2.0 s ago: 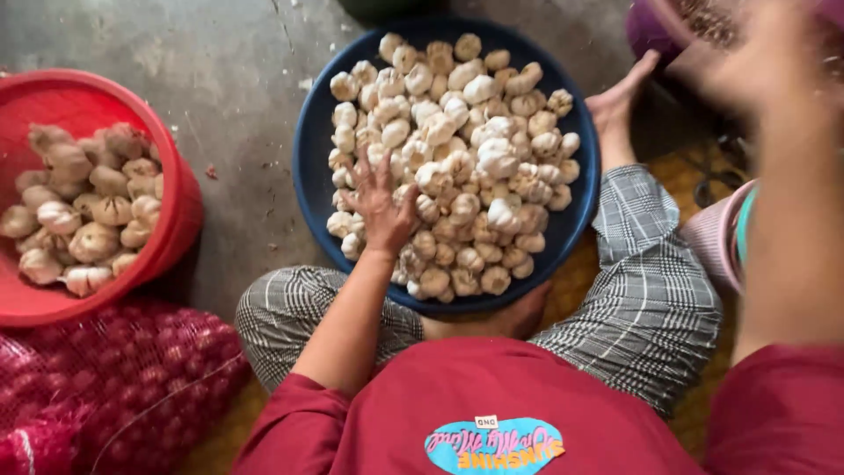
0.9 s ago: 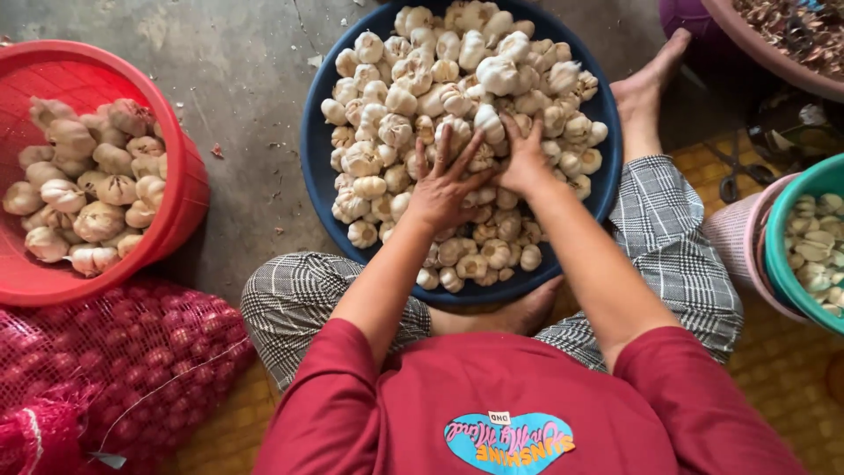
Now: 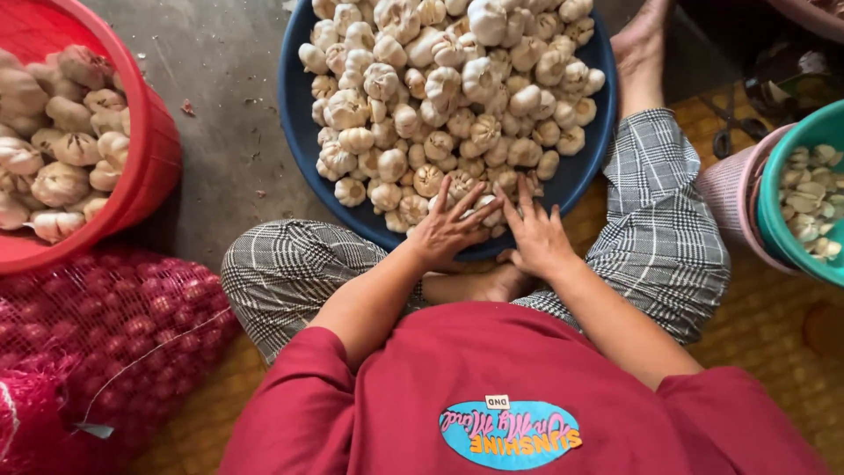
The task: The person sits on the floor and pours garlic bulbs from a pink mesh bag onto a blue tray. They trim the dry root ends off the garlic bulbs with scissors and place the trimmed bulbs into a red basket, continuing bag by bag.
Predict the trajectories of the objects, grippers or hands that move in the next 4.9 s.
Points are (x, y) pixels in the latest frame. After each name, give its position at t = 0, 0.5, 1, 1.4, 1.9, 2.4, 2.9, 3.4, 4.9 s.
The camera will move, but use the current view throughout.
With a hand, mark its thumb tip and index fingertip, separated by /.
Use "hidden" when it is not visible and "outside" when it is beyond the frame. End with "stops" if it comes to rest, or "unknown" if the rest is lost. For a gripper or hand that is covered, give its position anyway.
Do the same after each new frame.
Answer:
blue tray of garlic: (447, 100) (447, 100) (427, 90) (442, 97) (451, 91) stops
large garlic bulb: hidden hidden hidden hidden (427, 144) (449, 152) (428, 150) (441, 157) (448, 152)
left hand: (461, 268)/(488, 232) (473, 220)/(489, 180) (369, 124)/(364, 120) (343, 113)/(342, 110) (436, 138)/(437, 127) (438, 133)/(455, 125) (410, 120)/(428, 125) (446, 143)/(440, 133) (441, 130)/(460, 123)
right hand: (504, 259)/(500, 189) (508, 215)/(506, 172) (495, 253)/(484, 226) (515, 258)/(506, 238) (514, 104)/(521, 60) (469, 115)/(479, 79) (463, 130)/(465, 122) (447, 185)/(447, 181) (455, 168)/(445, 119)

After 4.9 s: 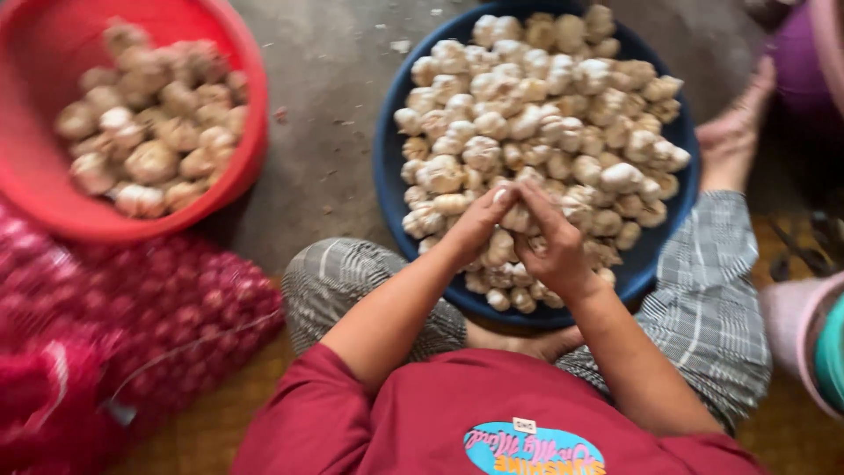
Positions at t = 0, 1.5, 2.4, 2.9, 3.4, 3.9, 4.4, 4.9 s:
large garlic bulb: (514, 215) (412, 154) (432, 201) (487, 205) (362, 129) (191, 112) stops
white garlic bulb: hidden hidden hidden hidden hidden hidden (588, 80) (584, 140)
left hand: (511, 192)/(528, 188) (413, 154)/(412, 133) (438, 215)/(429, 177) (481, 216)/(483, 193) (356, 144)/(347, 133) (415, 134)/(403, 111) (475, 162)/(479, 165) (461, 140)/(474, 147)
right hand: (520, 233)/(526, 188) (523, 201)/(525, 174) (494, 209)/(493, 196) (505, 197)/(496, 195) (515, 181)/(520, 180) (516, 139)/(523, 120) (575, 91)/(586, 59) (527, 170)/(532, 136)

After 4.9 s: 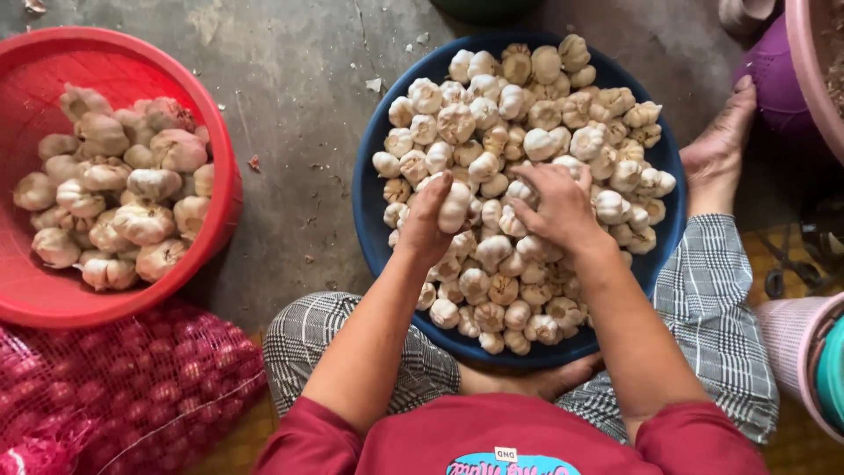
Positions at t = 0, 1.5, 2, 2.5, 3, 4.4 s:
large garlic bulb: (452, 206) (471, 235) (468, 253) (440, 186) (187, 172) (187, 172)
white garlic bulb: (567, 169) (499, 191) (497, 215) (566, 185) hidden hidden
left hand: (443, 177)/(457, 181) (478, 188)/(498, 191) (492, 220)/(496, 202) (442, 194)/(426, 174) (321, 159)/(292, 128) (490, 210)/(504, 180)
right hand: (512, 201)/(515, 167) (506, 210)/(507, 168) (501, 209)/(513, 212) (563, 196)/(563, 190) (504, 234)/(514, 198) (619, 209)/(585, 194)

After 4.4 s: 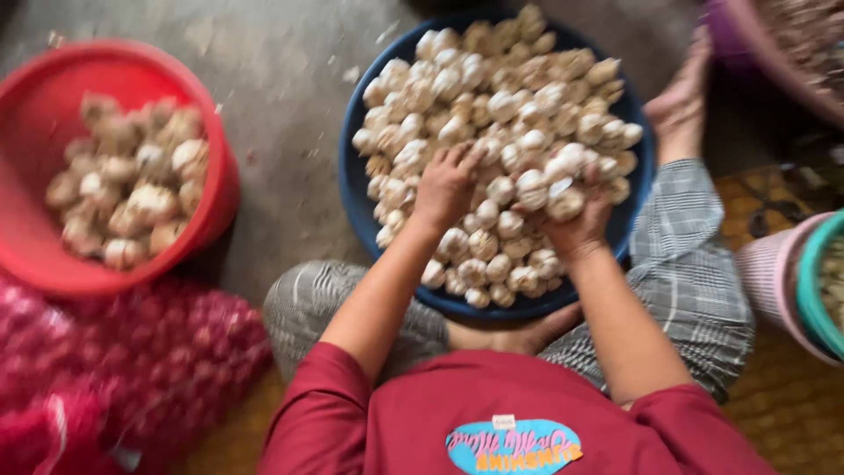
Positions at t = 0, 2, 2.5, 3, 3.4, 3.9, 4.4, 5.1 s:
pink mesh bag: hidden outside outside (320, 3) (320, 3) (320, 3) (331, 18) (103, 44)
handful of garlic bulbs: (557, 185) (498, 210) (509, 205) (461, 177) (503, 162) (526, 165) (536, 170) (513, 178)
left hand: (471, 181)/(480, 150) (475, 183)/(510, 191) (478, 181)/(518, 184) (431, 171)/(455, 154) (526, 183)/(518, 140) (259, 129)/(242, 78) (151, 60)/(149, 72) (308, 11)/(317, 4)
right hand: (588, 164)/(557, 156) outside unknown

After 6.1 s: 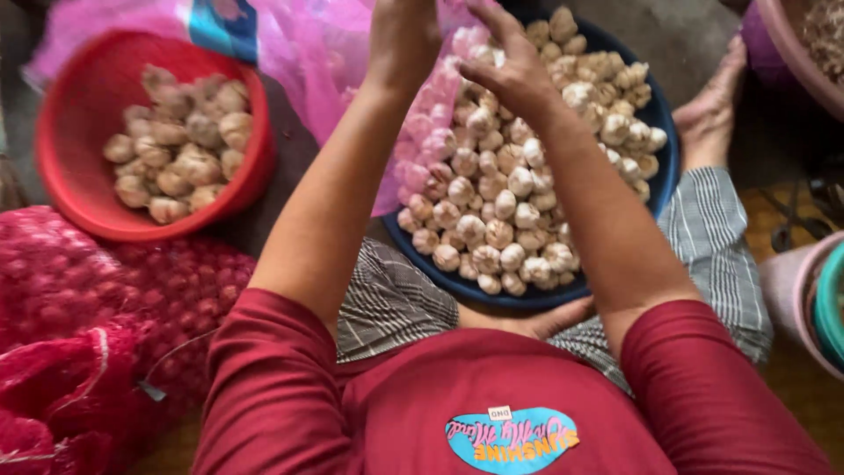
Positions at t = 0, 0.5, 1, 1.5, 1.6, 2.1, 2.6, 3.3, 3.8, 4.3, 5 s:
pink mesh bag: (297, 53) (375, 117) (375, 117) (375, 117) (375, 117) (375, 117) (363, 88) (370, 116) stops
handful of garlic bulbs: (475, 53) (334, 84) stops
handful of garlic bulbs: hidden hidden (527, 214) (533, 204) (545, 210) (514, 235) (432, 132) hidden hidden hidden hidden
large white garlic bulb: hidden hidden hidden hidden hidden hidden hidden (543, 153) (564, 189) (524, 194) (202, 130)
left hand: (428, 13)/(432, 5) (483, 211)/(496, 189) (476, 212)/(473, 207) (496, 234)/(489, 203) (497, 210)/(494, 193) (499, 192)/(501, 177) (394, 139)/(398, 110) (482, 201)/(499, 185) (488, 205)/(505, 185) (492, 187)/(514, 188) (254, 111)/(169, 80)
right hand: (463, 70)/(471, 17) (512, 193)/(508, 180) (524, 214)/(515, 191) (534, 214)/(531, 185) (551, 212)/(545, 186) (540, 216)/(507, 204) (460, 107)/(433, 105) (517, 173)/(515, 155) (584, 173)/(560, 172) (527, 207)/(530, 172) (594, 221)/(594, 198)

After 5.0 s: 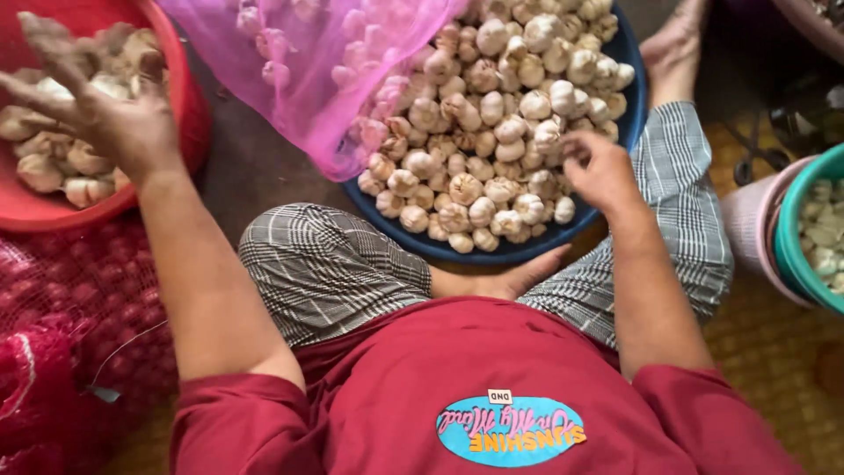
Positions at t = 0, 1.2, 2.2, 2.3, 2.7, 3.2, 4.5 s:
large white garlic bulb: (108, 90) (114, 116) stops
small garlic bulb: hidden hidden (466, 190) (458, 183) (464, 172) (476, 190) (459, 167)
left hand: (172, 64)/(53, 28) (441, 197)/(445, 165) (460, 170)/(467, 171) (450, 172)/(455, 164) (454, 175)/(467, 157) (466, 176)/(475, 181) (463, 182)/(452, 153)
right hand: (562, 166)/(561, 142) (504, 171)/(495, 149) (475, 171)/(472, 166) (467, 170)/(466, 162) (469, 183)/(463, 166) (476, 204)/(477, 175) (484, 176)/(484, 174)

